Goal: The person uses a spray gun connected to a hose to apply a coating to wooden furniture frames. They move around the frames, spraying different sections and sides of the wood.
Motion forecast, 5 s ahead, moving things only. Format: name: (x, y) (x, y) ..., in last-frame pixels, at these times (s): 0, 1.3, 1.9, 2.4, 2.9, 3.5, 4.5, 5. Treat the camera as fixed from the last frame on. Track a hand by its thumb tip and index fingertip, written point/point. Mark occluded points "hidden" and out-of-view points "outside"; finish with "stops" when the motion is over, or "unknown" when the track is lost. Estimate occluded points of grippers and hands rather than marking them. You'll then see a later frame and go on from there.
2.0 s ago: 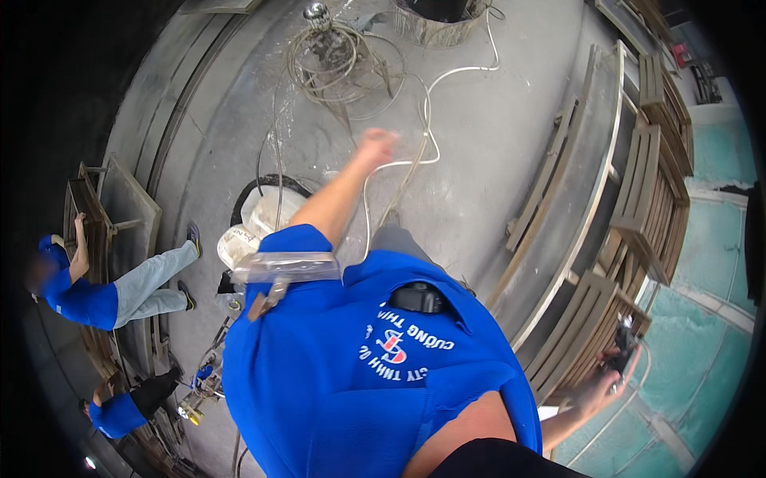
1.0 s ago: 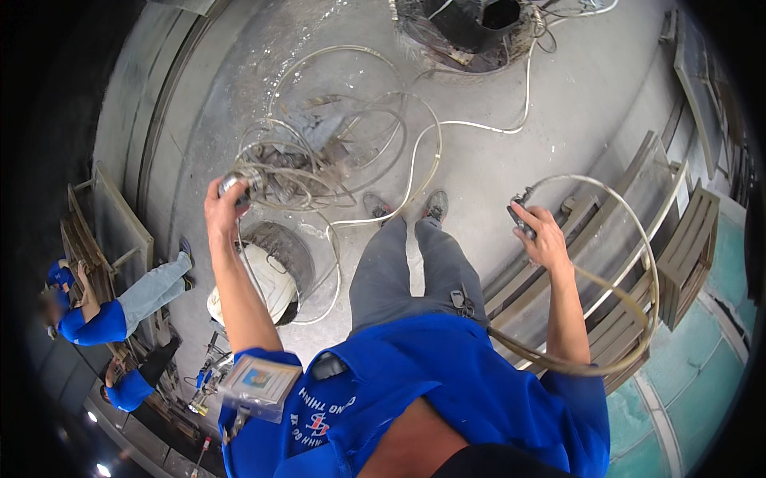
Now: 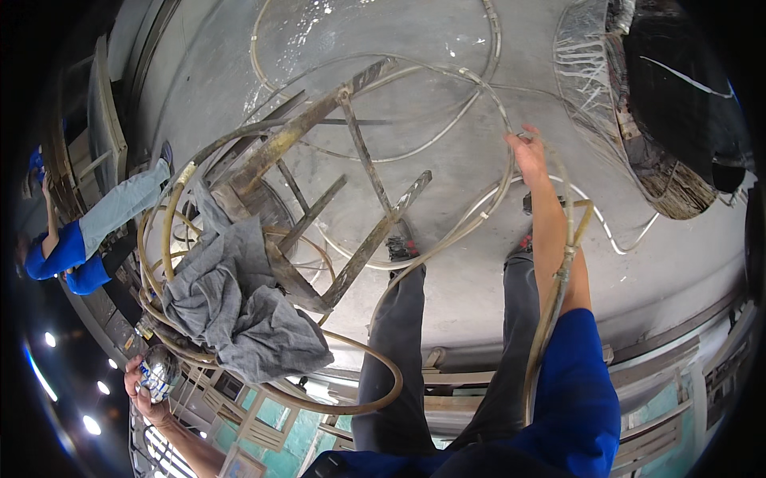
spray gun: (524, 139) outside (463, 477) (343, 438) hidden hidden outside (283, 471)
yellowish spray hose: (557, 293) outside outside (269, 461) (208, 414) (199, 400) (236, 451) (239, 442)
paint pump on metal stand: (239, 269) (189, 328) (241, 388) stops
left hand: (141, 393)/(137, 373) (102, 395)/(72, 380) outside outside (228, 471)/(226, 470) (225, 448)/(225, 447) (252, 430)/(255, 428) (248, 426)/(249, 424)
right hand: (502, 136)/(511, 132) outside (452, 474)/outside (346, 436)/(352, 433) (233, 373)/(233, 368) (239, 361)/(238, 355) outside (281, 473)/(287, 472)

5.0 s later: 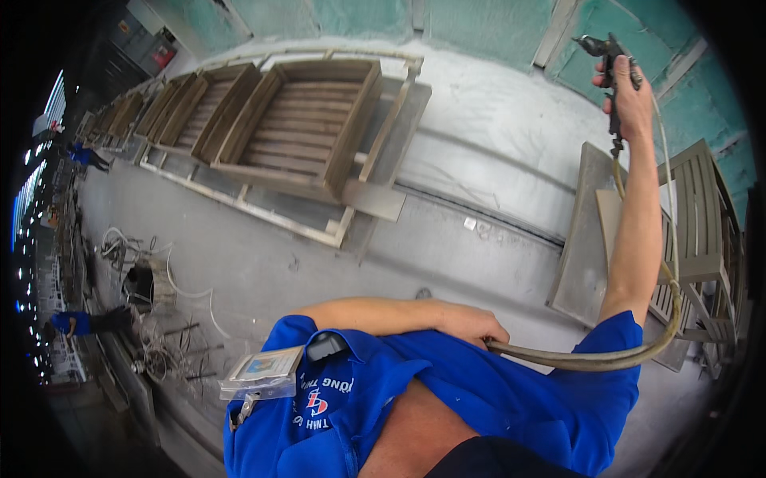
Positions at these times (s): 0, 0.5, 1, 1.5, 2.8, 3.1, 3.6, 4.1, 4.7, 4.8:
spray gun: (613, 62) (534, 95) (500, 70) (481, 117) (281, 73) (287, 82) (289, 73) (294, 77) (250, 106) (239, 117)
yellowish spray hose: (610, 361) (594, 320) (592, 300) (588, 305) (379, 210) (377, 203) (340, 226) (202, 296) (159, 296) (153, 298)
left hand: (487, 360)/(492, 354) (488, 349)/(491, 346) (486, 347)/(489, 342) (472, 341)/(476, 337) (320, 287)/(328, 281) (327, 269)/(335, 264) (294, 265)/(304, 260) (212, 264)/(216, 265) (201, 258)/(202, 260) (201, 261)/(202, 263)
right hand: (617, 54)/(605, 53) (531, 89)/(525, 87) (489, 74)/(487, 62) (475, 125)/(468, 105) (273, 80)/(276, 67) (281, 90)/(280, 78) (279, 80)/(287, 65) (281, 81)/(300, 67) (238, 109)/(261, 94) (228, 121)/(250, 106)

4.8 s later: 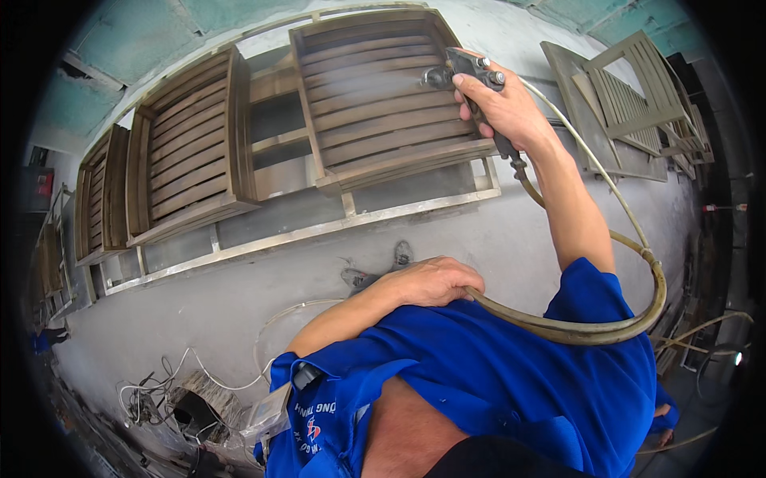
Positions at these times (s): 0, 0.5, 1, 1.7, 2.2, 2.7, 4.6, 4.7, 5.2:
spray gun: (473, 75) (462, 121) (386, 96) (384, 70) (356, 8) (408, 9) (170, 139) (164, 158) (142, 78)
yellowish spray hose: (592, 333) (525, 421) outside outside (241, 456) outside outside outside (127, 462)
left hand: (463, 296)/(478, 292) (413, 324)/(427, 324) (322, 374)/(331, 376) (284, 369)/(293, 361) (274, 341)/(279, 331) (253, 379)/(261, 373) (201, 408)/(190, 401) (197, 409)/(186, 403) (200, 395)/(191, 387)
right hand: (468, 82)/(467, 61) (453, 126)/(458, 96) (368, 100)/(393, 113) (377, 77)/(376, 57) (362, 15)/(348, 10) (392, 19)/(420, 18) (173, 158)/(177, 140) (166, 172)/(170, 156) (141, 87)/(144, 76)

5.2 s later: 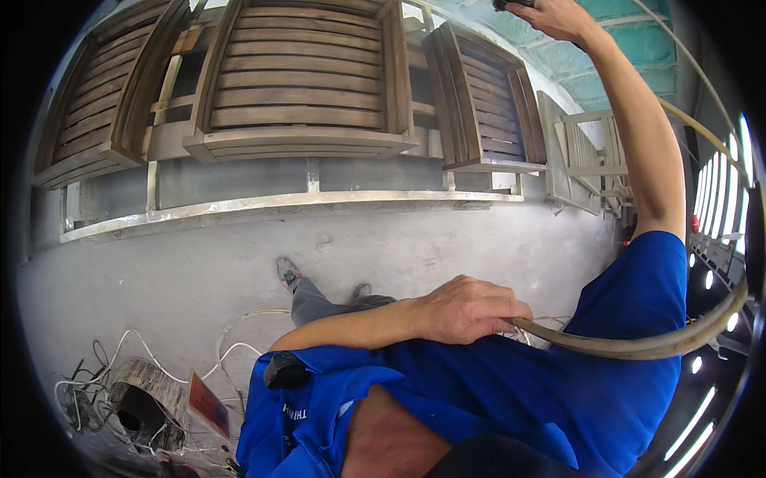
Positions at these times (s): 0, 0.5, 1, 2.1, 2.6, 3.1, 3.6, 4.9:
spray gun: (512, 4) (548, 74) (550, 91) (524, 74) (543, 101) (530, 61) (441, 4) (395, 66)
yellowish spray hose: (652, 347) (603, 265) (596, 236) (581, 222) (595, 227) (593, 218) (534, 207) (559, 251)
left hand: (506, 334)/(527, 316) (537, 268)/(547, 258) (555, 253)/(558, 242) (552, 244)/(552, 235) (553, 246)/(554, 237) (547, 245)/(547, 235) (481, 252)/(479, 240) (422, 278)/(433, 260)
right hand: (511, 10)/outside (543, 80)/(542, 61) (548, 95)/(546, 76) (522, 79)/(519, 62) (543, 111)/(537, 89) (528, 68)/(524, 46) (435, 6)/outside (393, 75)/(366, 43)

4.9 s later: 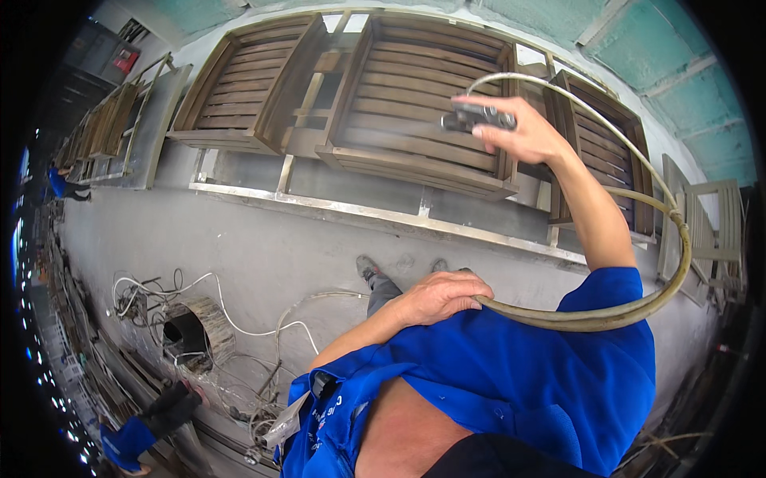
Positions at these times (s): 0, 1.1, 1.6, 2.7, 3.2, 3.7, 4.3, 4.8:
spray gun: (479, 117) (466, 59) (396, 87) (401, 20) outside (248, 29) (217, 58) (228, 49)
yellowish spray hose: (604, 318) (464, 389) (265, 443) (129, 230) (71, 228) (73, 169) (59, 186) (65, 229)
left hand: (476, 308)/(490, 295) (355, 290)/(369, 281) (287, 313)/(293, 314) (199, 235)/(204, 221) (173, 230)/(171, 215) (159, 216)/(156, 200) (148, 232)/(141, 216) (161, 245)/(157, 231)
right hand: (475, 125)/(456, 95) (458, 62)/(467, 60) (384, 91)/(402, 98) (403, 24)/(394, 15) (352, 9)/(377, 3) (247, 34)/(246, 30) (211, 69)/(226, 60) (226, 59)/(237, 41)

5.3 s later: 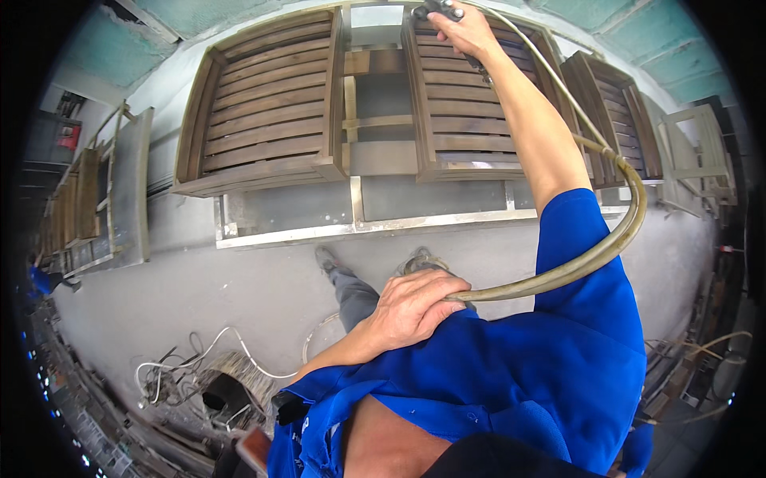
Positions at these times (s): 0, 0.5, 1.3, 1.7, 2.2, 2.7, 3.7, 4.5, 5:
spray gun: (439, 10) (493, 116) (423, 50) (233, 108) (242, 60) (298, 13) (220, 78) hidden hidden
yellowish spray hose: (574, 269) (620, 290) (595, 287) (435, 218) (453, 214) (427, 238) (183, 339) (202, 437) (193, 439)
left hand: (463, 306)/(465, 287) (512, 315)/(516, 296) (473, 311)/(475, 289) (326, 299)/(322, 280) (326, 285)/(320, 265) (293, 299)/(285, 279) (154, 304)/(153, 291) unknown
right hand: (430, 16)/(429, 8) (491, 123)/(470, 93) (413, 65)/(403, 37) (232, 115)/(218, 100) (239, 74)/(231, 58) (281, 26)/(285, 6) (213, 87)/(225, 59) unknown

